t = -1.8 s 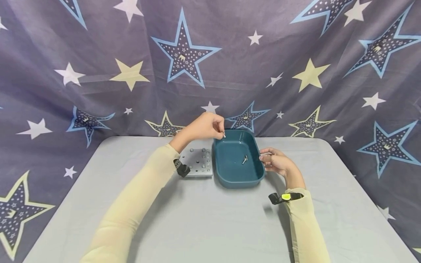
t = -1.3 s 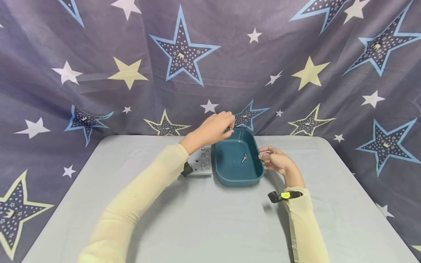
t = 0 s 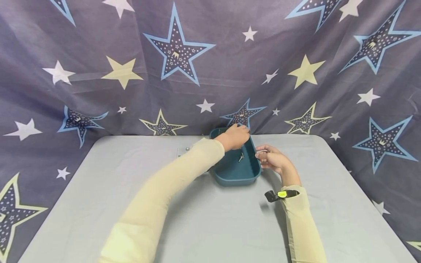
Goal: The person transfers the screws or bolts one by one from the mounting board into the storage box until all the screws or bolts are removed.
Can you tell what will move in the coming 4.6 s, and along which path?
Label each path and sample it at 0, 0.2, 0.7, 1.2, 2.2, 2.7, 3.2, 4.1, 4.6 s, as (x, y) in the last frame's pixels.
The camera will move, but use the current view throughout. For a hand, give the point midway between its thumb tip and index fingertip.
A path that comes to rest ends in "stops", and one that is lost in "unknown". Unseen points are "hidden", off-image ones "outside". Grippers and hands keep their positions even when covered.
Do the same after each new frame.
left hand: (240, 141) (237, 145) (232, 149) (233, 145) (216, 131) (188, 146) (174, 155) (176, 163) (176, 164)

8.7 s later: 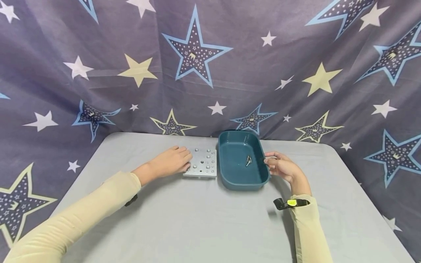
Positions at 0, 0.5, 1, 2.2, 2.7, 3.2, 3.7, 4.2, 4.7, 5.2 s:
left hand: (185, 161) (186, 161) (185, 163) (185, 162) (186, 162) (185, 161) (183, 156) (196, 145) (216, 139) (230, 130)

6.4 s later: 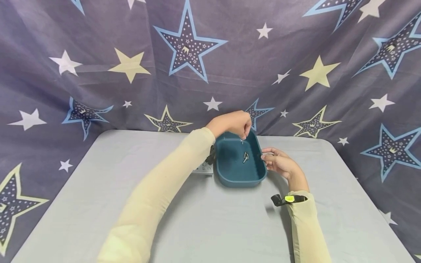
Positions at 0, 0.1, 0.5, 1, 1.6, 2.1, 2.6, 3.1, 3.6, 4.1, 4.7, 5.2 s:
small silver screw: (242, 142) (244, 140) (243, 138) (238, 148) (240, 154) stops
left hand: (239, 137) (240, 135) (239, 134) (232, 143) (232, 148) (232, 148) (233, 148) (232, 143) (225, 134) (206, 128) (187, 151) (182, 163)

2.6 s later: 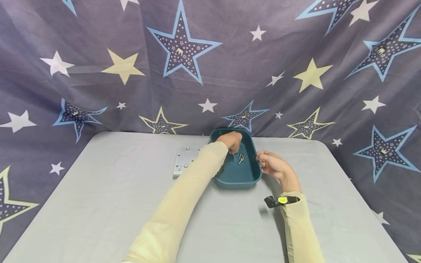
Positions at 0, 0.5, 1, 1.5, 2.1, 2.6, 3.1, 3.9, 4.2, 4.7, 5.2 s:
left hand: (228, 150) (227, 145) (220, 135) (200, 130) (182, 153) (177, 165) (174, 168) stops

